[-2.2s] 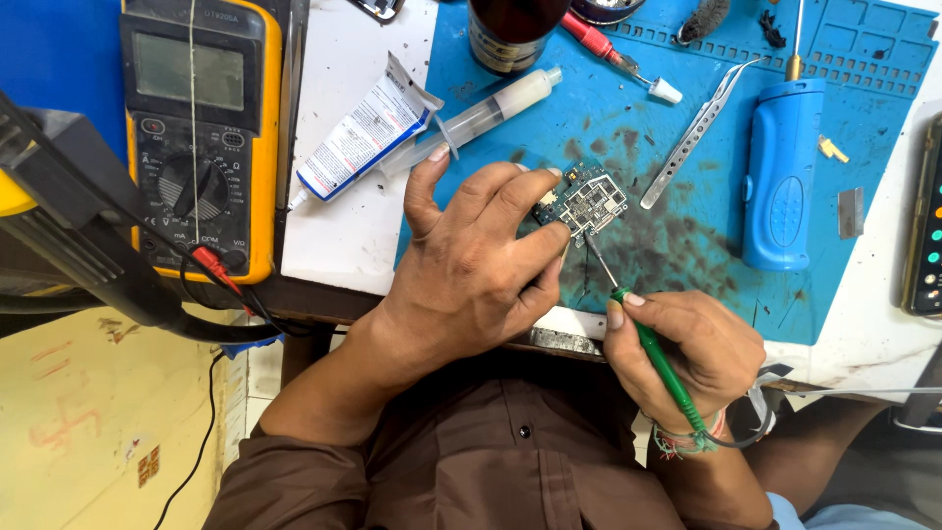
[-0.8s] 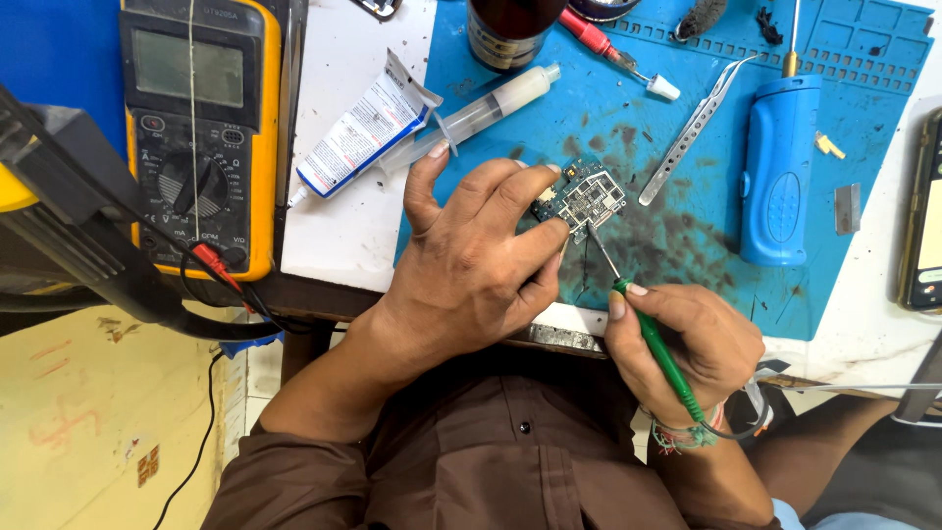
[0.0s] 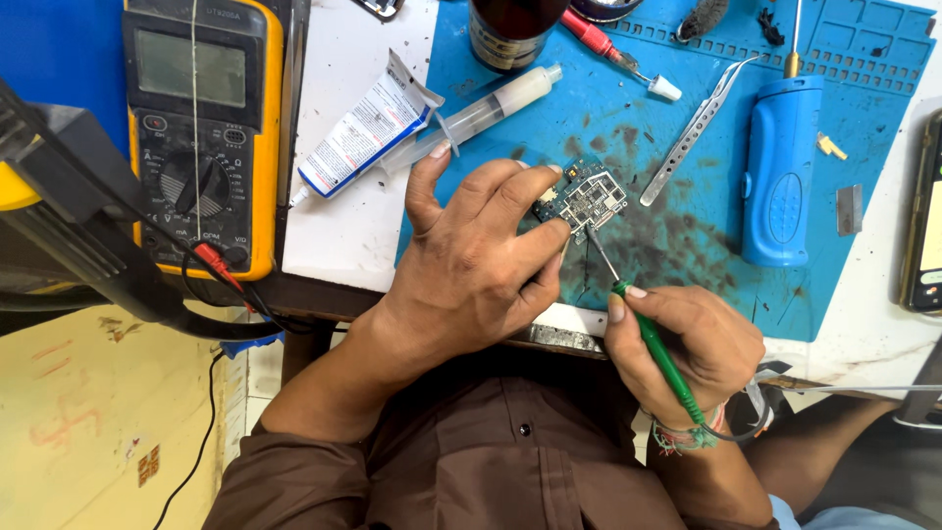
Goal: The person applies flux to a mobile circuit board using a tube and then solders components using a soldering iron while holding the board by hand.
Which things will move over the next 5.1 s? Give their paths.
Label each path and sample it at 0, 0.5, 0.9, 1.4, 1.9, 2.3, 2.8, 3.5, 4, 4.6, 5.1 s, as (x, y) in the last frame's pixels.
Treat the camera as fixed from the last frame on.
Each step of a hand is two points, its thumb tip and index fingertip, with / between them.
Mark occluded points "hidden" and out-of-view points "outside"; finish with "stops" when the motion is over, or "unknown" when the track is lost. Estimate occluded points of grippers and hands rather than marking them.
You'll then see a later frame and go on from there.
green soldering iron: (651, 337) (648, 335) (648, 334) (652, 336) (648, 339) (650, 338) (650, 341) (668, 343) (672, 339) (673, 347) (670, 347)
mobile phone circuit board: (583, 200) (581, 201) (581, 199) (581, 200) (582, 202) (582, 201) (581, 202) (582, 207) (580, 211) (576, 221) (575, 221)
left hand: (562, 258)/(559, 232) (562, 258)/(559, 231) (562, 257)/(558, 232) (561, 258)/(556, 235) (561, 257)/(558, 234) (561, 257)/(554, 234) (561, 256)/(555, 233) (561, 262)/(553, 233) (563, 259)/(573, 204) (569, 273)/(576, 188) (572, 272)/(573, 230)
right hand: (615, 299)/(632, 293) (615, 299)/(635, 292) (615, 297)/(633, 292) (620, 298)/(638, 294) (618, 299)/(636, 294) (619, 298)/(637, 293) (618, 301)/(635, 294) (643, 301)/(666, 295) (649, 302)/(679, 294) (646, 309)/(674, 307) (641, 307)/(664, 310)

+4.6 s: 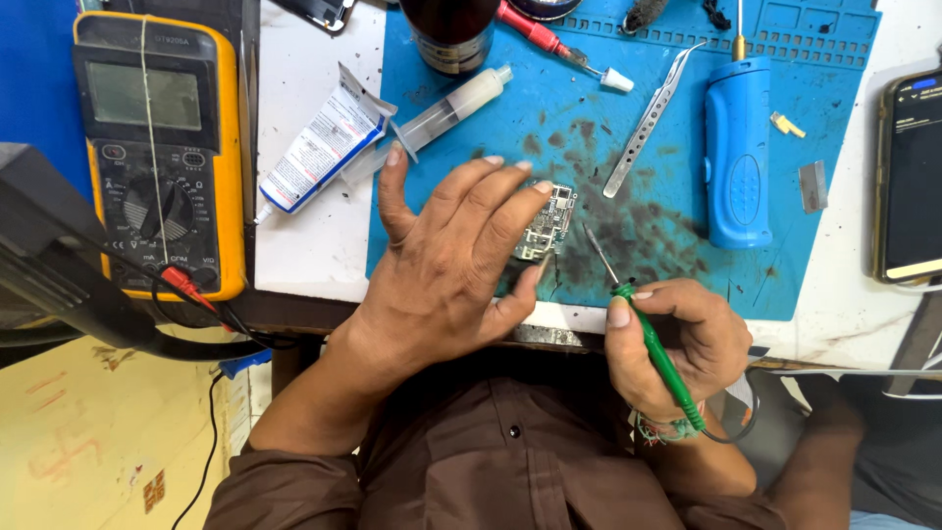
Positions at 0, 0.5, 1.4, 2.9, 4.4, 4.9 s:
left hand: (541, 271)/(539, 186) (544, 271)/(542, 228) (541, 272)/(536, 252) stops
right hand: (622, 302)/(649, 299) (617, 301)/(640, 302) (607, 298)/(626, 304) stops

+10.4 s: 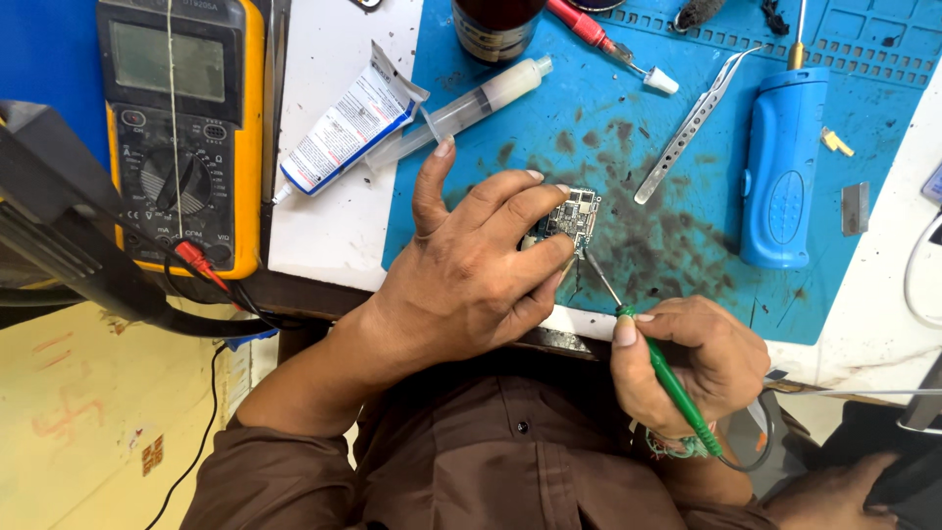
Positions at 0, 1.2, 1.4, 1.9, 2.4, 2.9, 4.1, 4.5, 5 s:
green soldering iron: (656, 358) (656, 359) (661, 360) (675, 347) (650, 359) (648, 359) (648, 359) (648, 359) (663, 356)
left hand: (562, 273)/(558, 251) (565, 273)/(561, 247) (569, 287)/(553, 231) (562, 276)/(557, 223) (536, 282)/(544, 262) (539, 281)/(535, 273) (551, 290)/(551, 269) stops
right hand: (628, 315)/(648, 320) (626, 315)/(645, 322) (632, 315)/(652, 320) (648, 311)/(671, 302) (619, 318)/(638, 318) (617, 318)/(637, 318) (617, 318)/(635, 316) (616, 320)/(636, 317) (633, 314)/(654, 318)

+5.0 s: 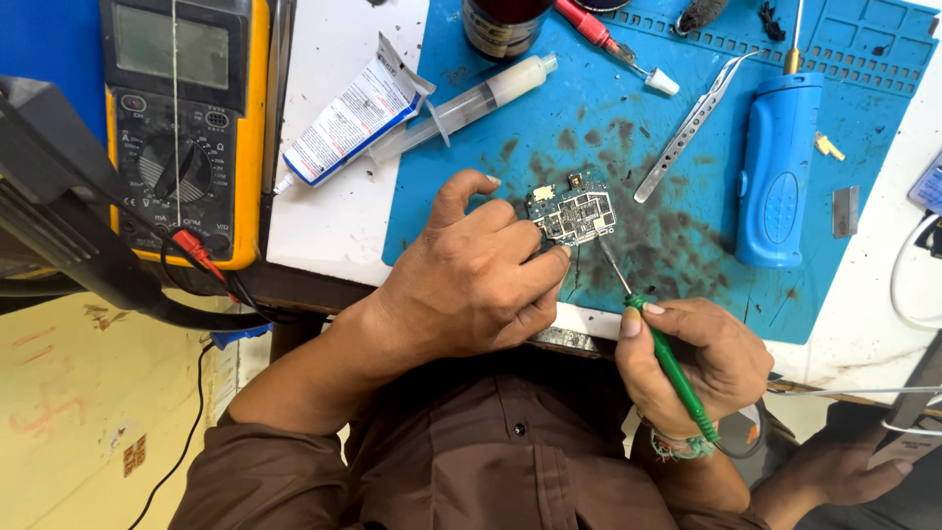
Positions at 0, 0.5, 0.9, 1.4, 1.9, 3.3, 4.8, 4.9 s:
green soldering iron: (664, 349) (664, 348) (664, 347) (668, 344) (643, 347) (663, 346) stops
right hand: (634, 308)/(656, 312) (633, 307)/(654, 312) (637, 305)/(657, 309) (638, 302)/(660, 305) (612, 305)/(631, 304) (634, 305)/(655, 307) stops

